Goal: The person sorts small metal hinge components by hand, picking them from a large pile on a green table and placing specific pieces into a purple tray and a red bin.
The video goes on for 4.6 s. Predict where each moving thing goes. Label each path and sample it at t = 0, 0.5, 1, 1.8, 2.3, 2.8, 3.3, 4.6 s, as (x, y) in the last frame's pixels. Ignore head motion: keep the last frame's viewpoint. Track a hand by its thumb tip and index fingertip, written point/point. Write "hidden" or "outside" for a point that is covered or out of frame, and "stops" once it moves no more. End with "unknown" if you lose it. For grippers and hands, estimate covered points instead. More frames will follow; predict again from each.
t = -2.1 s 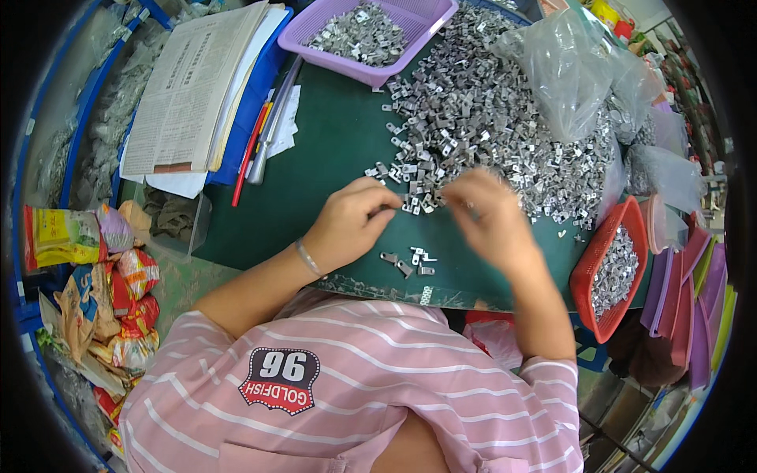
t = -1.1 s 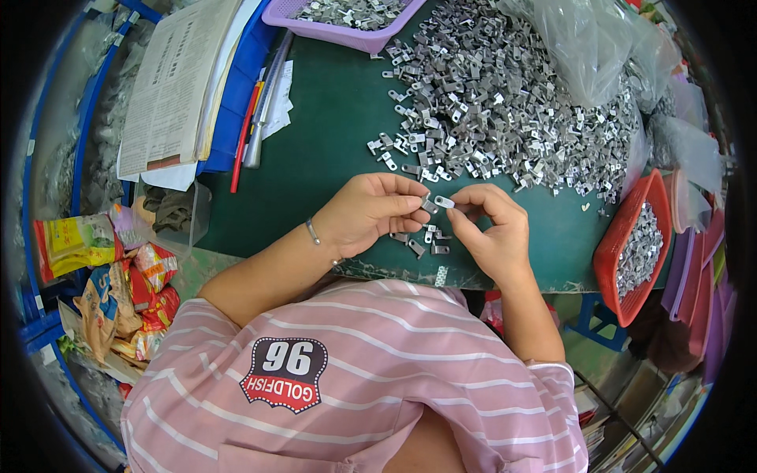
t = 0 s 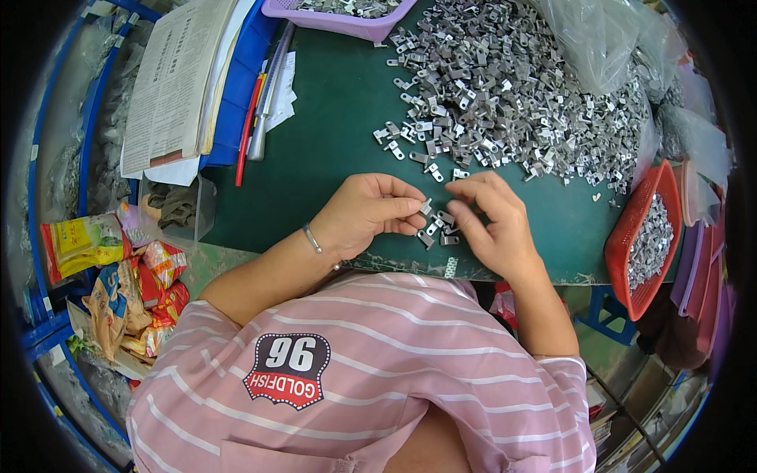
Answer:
small metal hinge piece: hidden hidden hidden hidden (420, 199) (426, 215) (427, 215) hidden
small metal hinge piece: hidden hidden hidden hidden (465, 180) (462, 204) (458, 214) hidden
small metal hinge piece: hidden hidden hidden hidden (415, 163) (415, 163) (427, 175) hidden
left hand: (415, 201)/(420, 200) (429, 182)/(432, 163) (435, 180)/(432, 172) (427, 200)/(428, 192) (410, 203)/(413, 189) (414, 215)/(416, 201) (415, 183)/(417, 172) (420, 173)/(428, 156)
right hand: (455, 207)/(453, 190) (504, 154)/(515, 144) (545, 111)/(540, 99) (483, 191)/(479, 175) (471, 191)/(475, 184) (469, 210)/(468, 208) (475, 178)/(477, 171) (491, 178)/(497, 172)

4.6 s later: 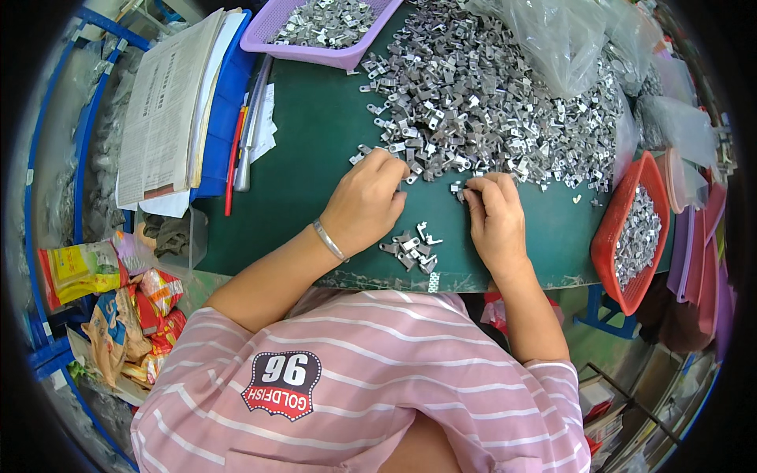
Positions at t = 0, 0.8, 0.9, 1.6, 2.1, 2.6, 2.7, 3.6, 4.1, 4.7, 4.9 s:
small metal hinge piece: (460, 193) (462, 207) (461, 210) (440, 235) (440, 235) hidden hidden hidden hidden hidden hidden
small metal hinge piece: (409, 177) (401, 214) (403, 217) hidden hidden hidden hidden hidden hidden hidden hidden
small metal hinge piece: hidden hidden hidden hidden hidden (412, 181) (415, 180) (414, 202) (419, 207) hidden hidden
small metal hinge piece: hidden hidden hidden hidden hidden hidden hidden hidden (442, 203) (423, 211) (423, 216)
left hand: (398, 193)/(404, 176) (398, 218)/(401, 210) (400, 221)/(402, 214) (415, 176)/(413, 162) (403, 182)/(409, 170) (396, 220)/(405, 202) (409, 200)/(415, 179) (389, 192)/(406, 188) (396, 199)/(410, 197) (412, 218)/(417, 203) (417, 229)/(417, 200)
right hand: (469, 192)/(474, 186) (472, 210)/(473, 206) (471, 212)/(471, 210) (456, 192)/(455, 178) (460, 217)/(455, 209) (468, 198)/(468, 191) (462, 214)/(459, 207) (440, 212)/(435, 200) (450, 212)/(449, 205) (437, 205)/(430, 196) (432, 212)/(420, 205)

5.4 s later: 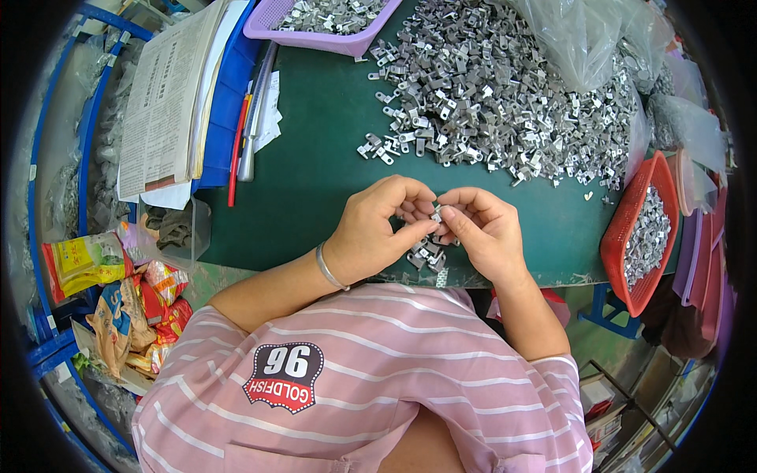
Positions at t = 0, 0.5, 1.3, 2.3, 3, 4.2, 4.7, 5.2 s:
small metal hinge piece: hidden (377, 162) (395, 188) hidden hidden hidden hidden hidden
small metal hinge piece: hidden hidden hidden hidden hidden (419, 186) (397, 190) (415, 215)
small metal hinge piece: hidden hidden hidden hidden hidden (469, 174) (433, 194) (436, 219)
left hand: (431, 225)/(429, 199) (378, 171)/(381, 147) (385, 178)/(389, 169) (387, 209)/(393, 194) (384, 165)/(384, 153) (399, 202)/(403, 190) (397, 199)/(405, 151) (413, 230)/(424, 184)
right hand: (442, 210)/(436, 201) (475, 185)/(478, 178) (443, 155)/(448, 145) (453, 207)/(450, 196) (467, 172)/(468, 161) (467, 196)/(466, 187) (434, 195)/(431, 176) (444, 223)/(441, 211)

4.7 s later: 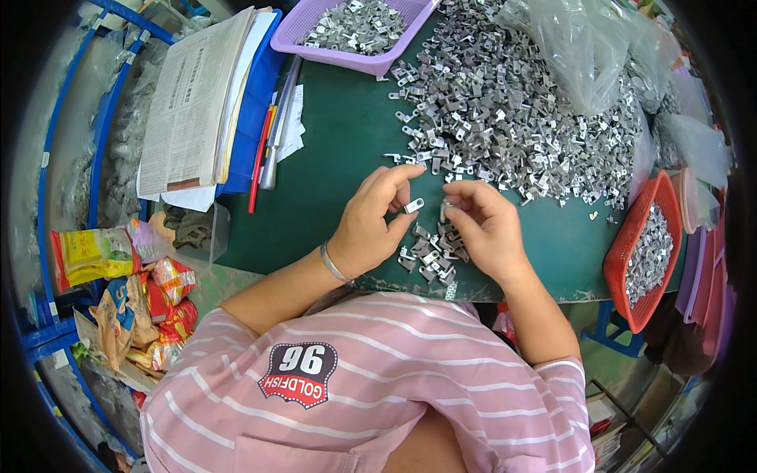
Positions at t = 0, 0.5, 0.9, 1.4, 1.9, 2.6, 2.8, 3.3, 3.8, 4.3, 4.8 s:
small metal hinge piece: (413, 206) (428, 230) hidden hidden hidden hidden hidden hidden hidden hidden hidden
small metal hinge piece: (446, 210) (448, 235) hidden hidden hidden hidden hidden hidden hidden hidden hidden
small metal hinge piece: (393, 157) (393, 157) (402, 167) (413, 181) (425, 195) (426, 224) (429, 230) (438, 237) hidden hidden hidden
small metal hinge piece: hidden hidden hidden (477, 193) (481, 195) (464, 220) (465, 223) hidden hidden hidden hidden
left hand: (412, 214)/(422, 169) (426, 245)/(438, 201) (404, 176)/(405, 156) (383, 167)/(383, 158) (410, 199)/(417, 189) (416, 220)/(425, 214) (420, 227)/(426, 222) (432, 247)/(436, 234) (407, 169)/(409, 150) (406, 183)/(409, 161) (408, 176)/(405, 168)
right hand: (447, 211)/(444, 193) (455, 238)/(453, 227) (462, 191)/(463, 186) (459, 235)/(459, 234) (485, 202)/(490, 183) (470, 226)/(474, 214) (470, 222)/(468, 211) (481, 208)/(479, 199) (486, 198)/(487, 192) (440, 177)/(447, 167) (460, 165)/(461, 159)

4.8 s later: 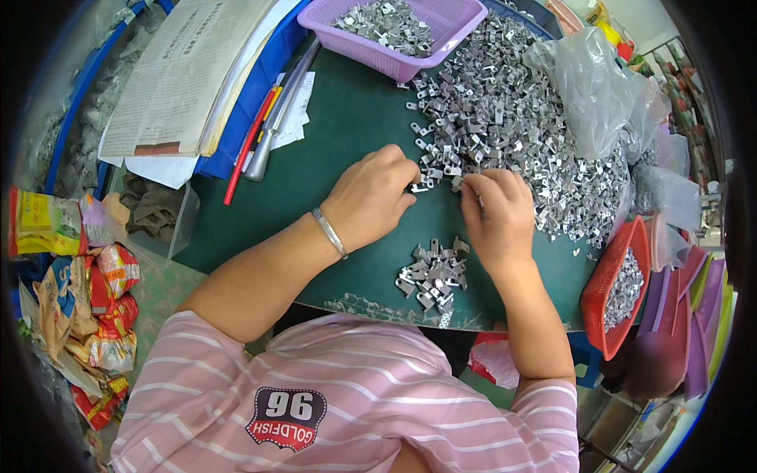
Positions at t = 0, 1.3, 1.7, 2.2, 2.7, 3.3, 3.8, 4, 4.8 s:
small metal hinge piece: (457, 183) (483, 232) (453, 255) hidden hidden hidden hidden hidden hidden
small metal hinge piece: hidden hidden hidden (471, 208) (447, 234) (408, 65) hidden hidden hidden
small metal hinge piece: hidden hidden hidden hidden hidden (466, 211) (433, 244) (434, 240) hidden
left hand: (408, 193)/(409, 184) (427, 235)/(429, 230) (424, 232)/(446, 226) (429, 239)/(441, 238) (438, 234)/(447, 221) (393, 70)/(401, 46) (438, 177)/(446, 163) (431, 169)/(441, 163) (406, 169)/(406, 160)
right hand: (466, 189)/(471, 183) (484, 243)/(483, 232) (462, 260)/(463, 251) (475, 220)/(483, 217) (467, 226)/(472, 217) (471, 220)/(481, 219) (436, 257)/(446, 255) (436, 251)/(448, 247) (440, 259)/(446, 239)

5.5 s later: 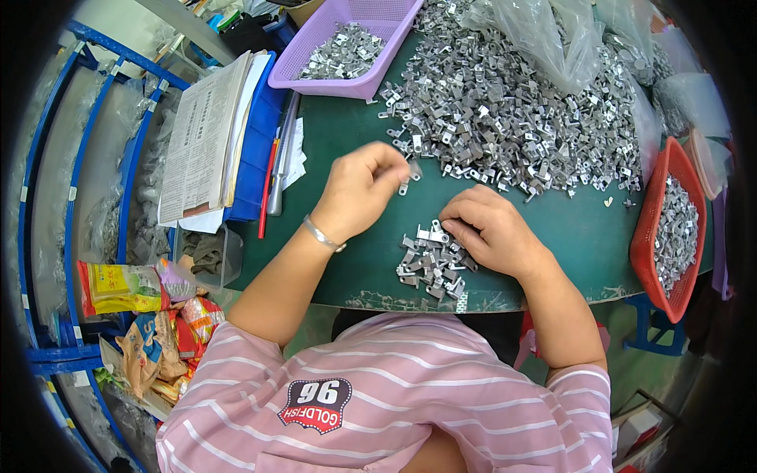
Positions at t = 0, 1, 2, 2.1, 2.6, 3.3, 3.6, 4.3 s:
small metal hinge piece: (414, 169) (436, 226) (443, 203) (443, 203) hidden hidden hidden hidden
small metal hinge piece: hidden hidden hidden hidden hidden hidden (410, 172) (423, 216)
left hand: (406, 178)/(402, 176) (421, 234)/(429, 211) (429, 204)/(436, 191) (429, 204)/(436, 192) (418, 148)/(410, 137) (402, 179)/(395, 174) (405, 173)/(403, 166) (414, 164)/(406, 148)
right hand: (451, 222)/(448, 217) (442, 239)/(443, 223) (446, 220)/(451, 206) (446, 221)/(451, 206) (443, 245)/(437, 234) (444, 229)/(441, 221) (448, 223)/(445, 207) (443, 225)/(444, 214)

